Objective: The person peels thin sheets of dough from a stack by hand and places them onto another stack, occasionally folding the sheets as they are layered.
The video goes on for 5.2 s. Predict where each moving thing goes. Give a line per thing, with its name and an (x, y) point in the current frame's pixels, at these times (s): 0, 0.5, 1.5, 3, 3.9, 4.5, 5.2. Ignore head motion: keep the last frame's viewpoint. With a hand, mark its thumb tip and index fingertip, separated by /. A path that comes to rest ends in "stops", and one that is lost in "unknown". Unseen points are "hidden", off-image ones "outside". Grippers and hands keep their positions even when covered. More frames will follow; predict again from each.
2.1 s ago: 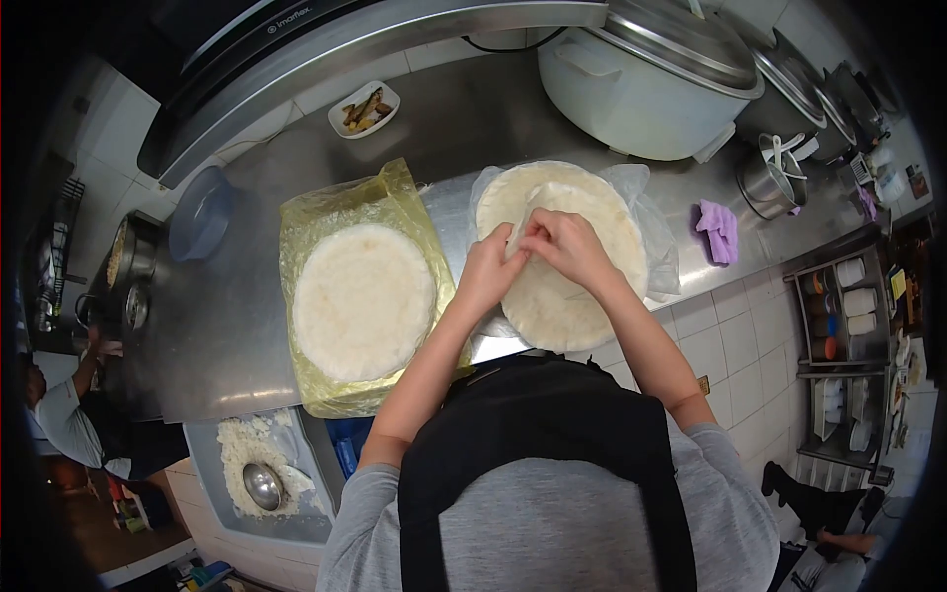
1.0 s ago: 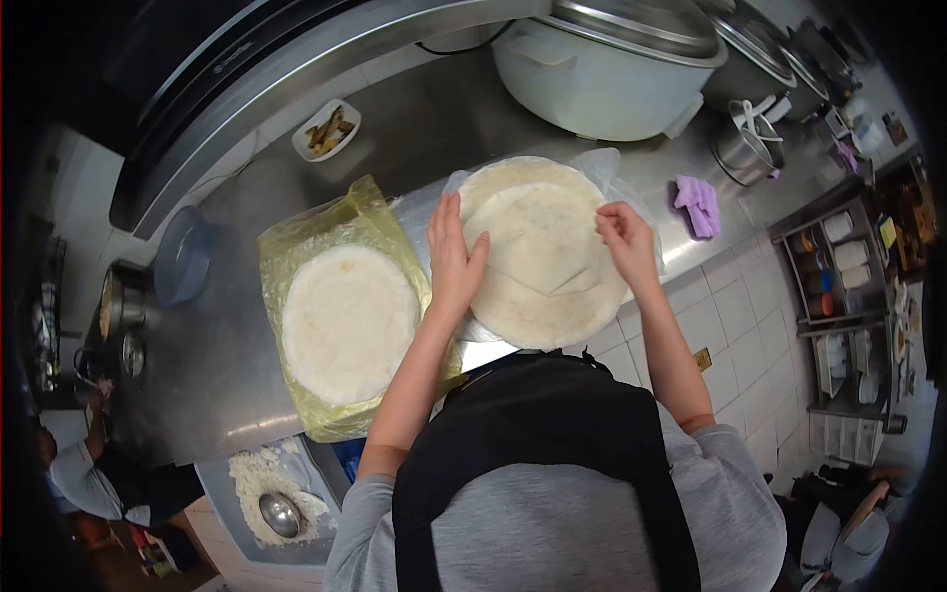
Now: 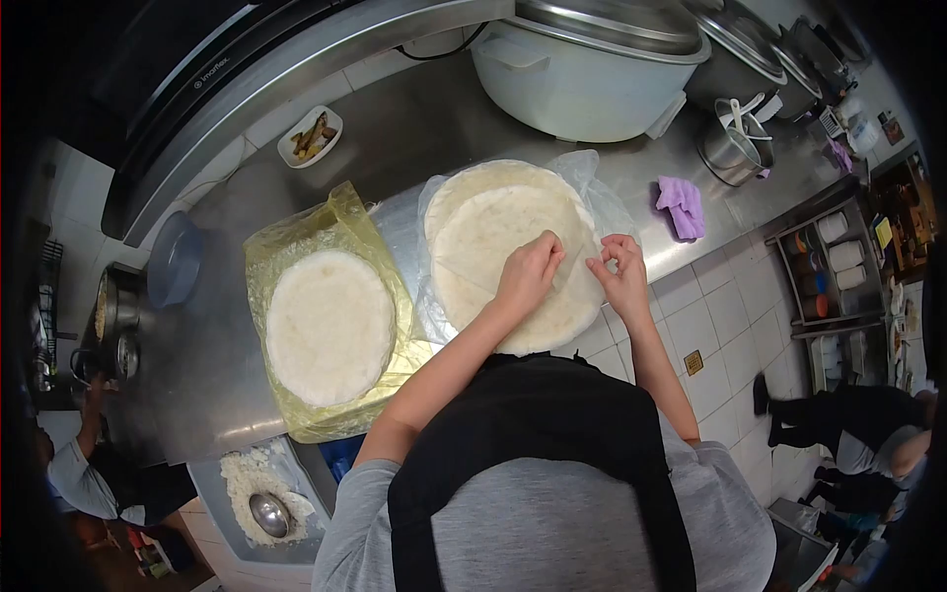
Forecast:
thin round dough sheet: (511, 249) (529, 264) (516, 261) (515, 250) (497, 237) (470, 216) (438, 210)
left hand: (562, 254)/(555, 252) (506, 242)/(499, 244) (545, 228)/(538, 225) (508, 246)/(489, 215) (478, 219)/(482, 240) (424, 177)/(439, 185) (369, 191)/(389, 187)
right hand: (588, 264)/(600, 262) (577, 242)/(591, 229) (562, 223)/(571, 214) (568, 211)/(578, 201) (515, 227)/(522, 224) (538, 210)/(538, 210) (539, 209)/(536, 209)

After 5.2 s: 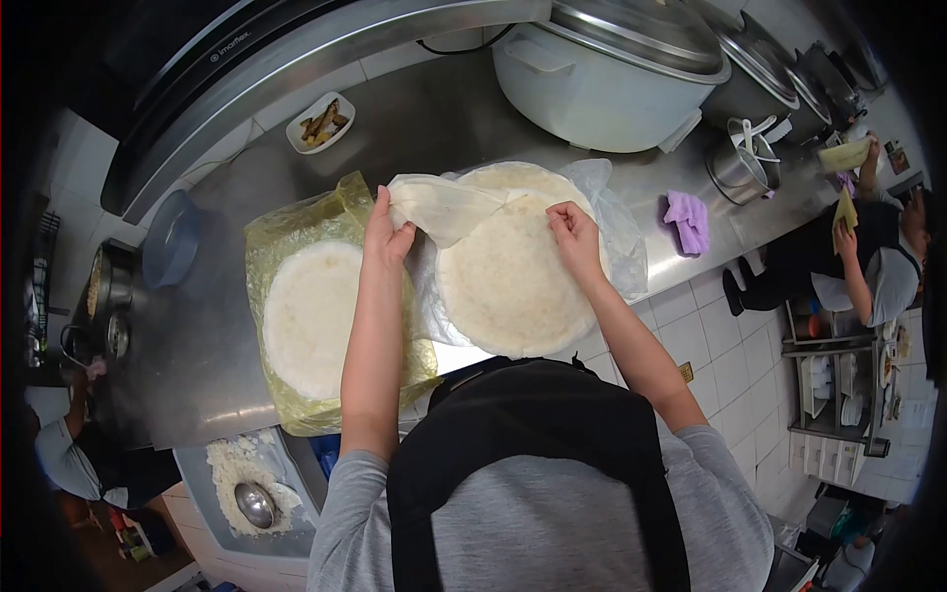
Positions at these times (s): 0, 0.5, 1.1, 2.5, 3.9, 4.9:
thin round dough sheet: (448, 207) (408, 216) (384, 312) (298, 395) (320, 328) (328, 319)
left hand: (380, 183)/(400, 181) (336, 218)/(354, 206) (281, 291)/(310, 277) (259, 399)/(246, 388) (332, 396)/(322, 379) (384, 306)/(374, 283)
right hand: (551, 214)/(547, 214) (549, 215)/(546, 214) (420, 274)/(412, 273) (301, 303)/(296, 295) (385, 327)/(380, 321) (593, 246)/(601, 219)

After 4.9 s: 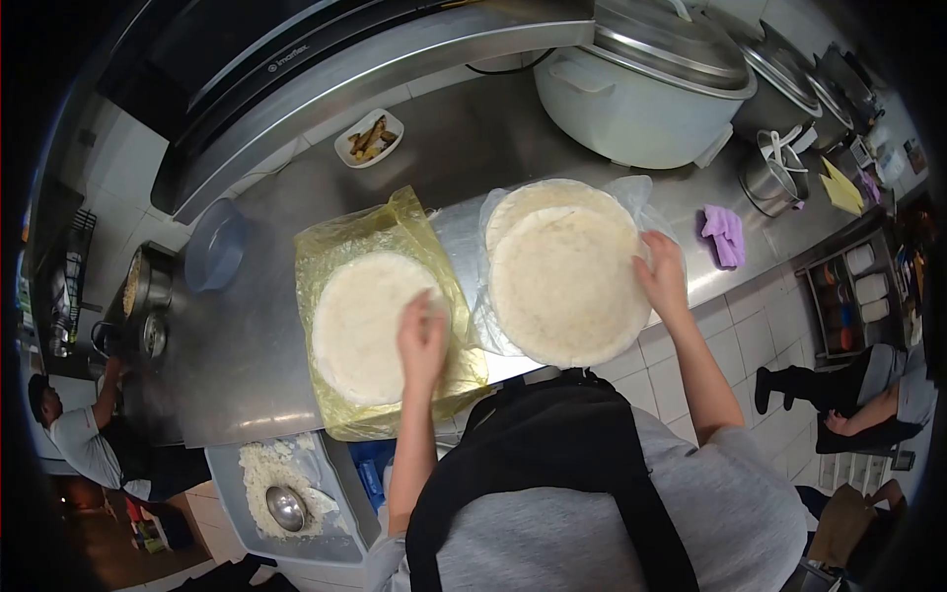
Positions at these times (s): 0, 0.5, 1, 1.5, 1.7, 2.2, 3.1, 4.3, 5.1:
thin round dough sheet: (568, 286) (571, 285) (547, 261) (533, 237) (532, 238) (525, 242) (522, 244) stops
stack of round dough sheets: (568, 287) (572, 286) (548, 263) (533, 239) (532, 239) (526, 245) (523, 250) (522, 256) (530, 263)
left hand: (439, 315)/(429, 293) (517, 295)/(509, 278) (476, 263)/(489, 257) (499, 271)/(495, 260) (525, 291)/(498, 265) (510, 303)/(493, 275) (536, 308)/(506, 284) (509, 299)/(478, 274) (493, 290)/(474, 263)
right hand: (638, 260)/(644, 233) (643, 302)/(649, 293) (602, 342)/(606, 339) (586, 308)/(582, 294) (582, 301)/(582, 289) (552, 304)/(549, 289) (537, 301)/(539, 297) (520, 262)/(517, 258) (499, 253)/(506, 252)

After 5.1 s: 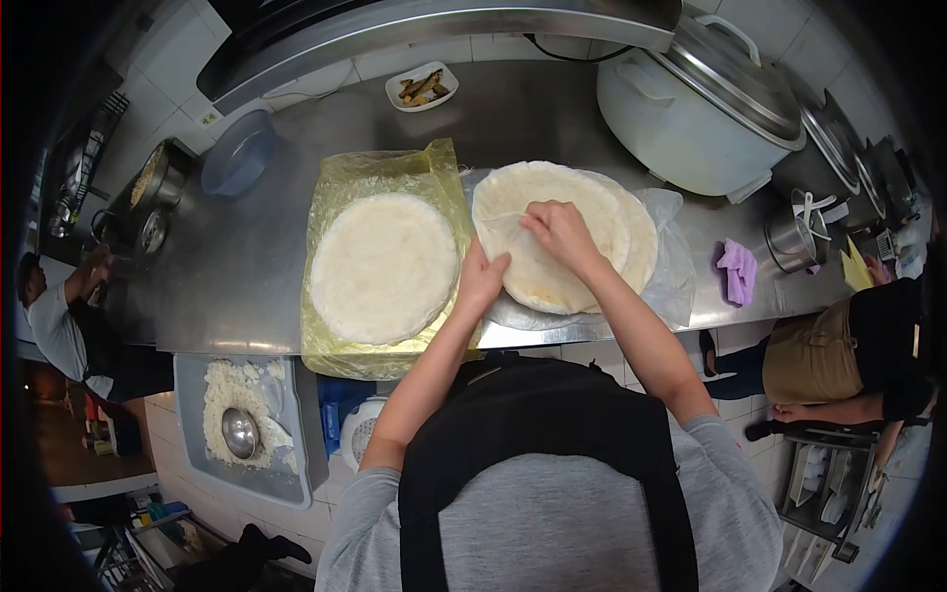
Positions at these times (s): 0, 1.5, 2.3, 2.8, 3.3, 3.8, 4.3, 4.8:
thin round dough sheet: (542, 222) (554, 240) (554, 256) (556, 256) (598, 233) (574, 257) stops
stack of round dough sheets: (550, 241) (559, 258) (560, 265) (558, 267) (602, 242) (577, 263) stops
left hand: (507, 256)/(496, 226) (506, 246)/(500, 225) (503, 252)/(501, 236) (506, 244)/(508, 232) (578, 238)/(588, 217) (531, 272)/(521, 244) (533, 274)/(526, 240) (539, 272)/(524, 233)
right hand: (524, 222)/(531, 223) (504, 237)/(509, 234) (536, 235)/(546, 232) (549, 225)/(558, 223) (596, 215)/(606, 199) (559, 254)/(558, 248) (545, 253)/(547, 244) (553, 252)/(557, 242)

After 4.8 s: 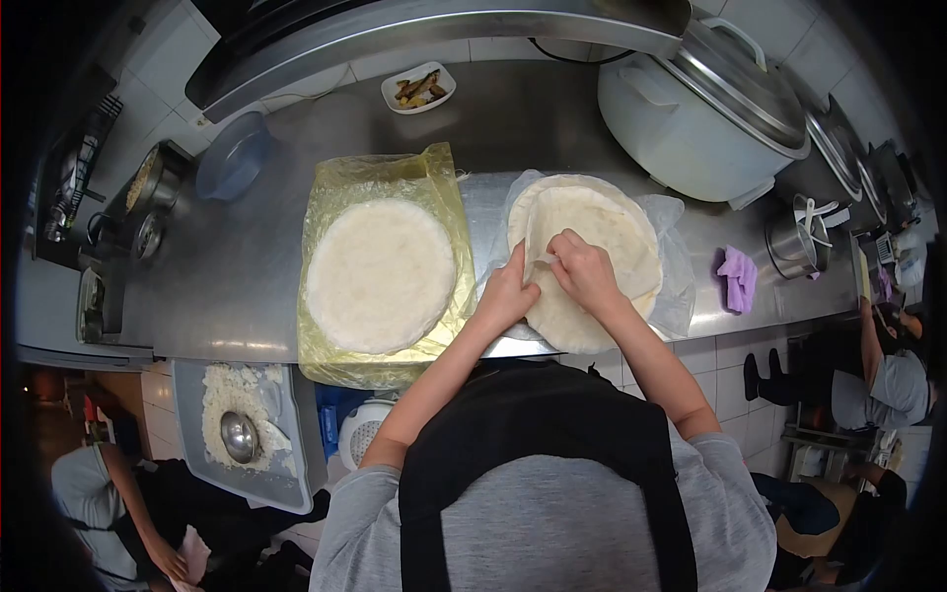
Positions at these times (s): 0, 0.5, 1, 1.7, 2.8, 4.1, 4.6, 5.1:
thin round dough sheet: (571, 263) (573, 264) (572, 266) (567, 265) (572, 266) (603, 270) (595, 275) (588, 274)
stack of round dough sheets: (582, 269) (583, 271) (582, 272) (580, 271) (584, 272) (604, 273) stops
left hand: (537, 282)/(522, 241) (538, 271)/(532, 243) (534, 273)/(531, 248) (529, 279)/(524, 243) (522, 259)/(524, 247) (598, 265)/(605, 237) (544, 300)/(540, 270) (542, 271)/(541, 246)
right hand: (552, 262)/(556, 253) (546, 259)/(549, 253) (542, 261)/(547, 256) (536, 254)/(540, 252) (546, 241)/(549, 239) (597, 220)/(603, 218) (561, 276)/(566, 274) (575, 251)/(585, 247)

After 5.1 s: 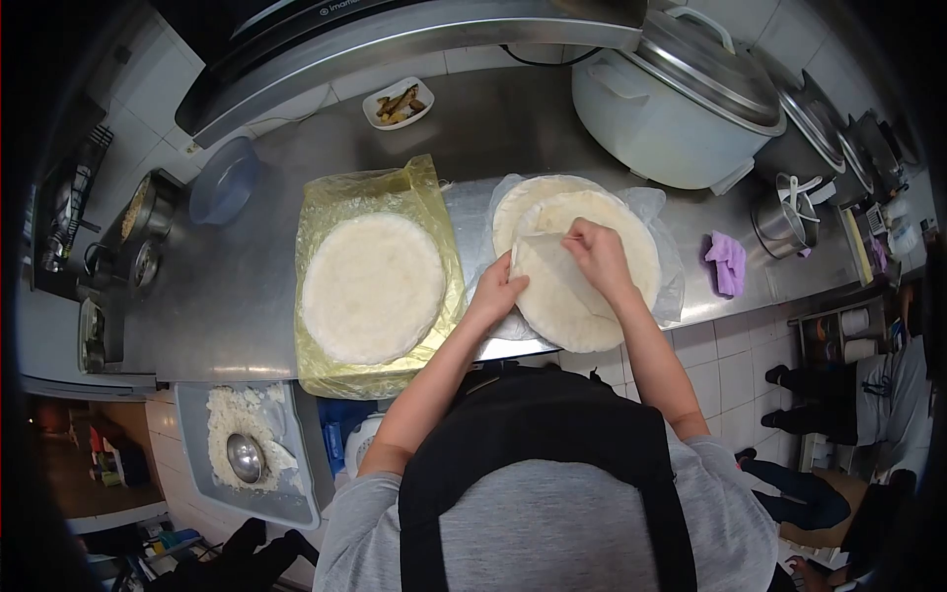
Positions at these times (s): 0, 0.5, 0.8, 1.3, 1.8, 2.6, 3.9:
thin round dough sheet: (574, 269) (589, 267) (593, 267) (618, 261) (639, 259) (666, 281) (670, 244)
left hand: (529, 271)/(526, 247) (524, 255)/(527, 243) (530, 244)/(532, 238) (527, 242)/(529, 234) (526, 242)/(529, 235) (520, 239)/(519, 229) unknown
right hand: (559, 249)/(568, 244) (585, 231)/(596, 233) (588, 227)/(597, 235) (644, 220)/(648, 227) (676, 224)/(678, 231) (707, 275)/(717, 272) (700, 227)/(694, 222)

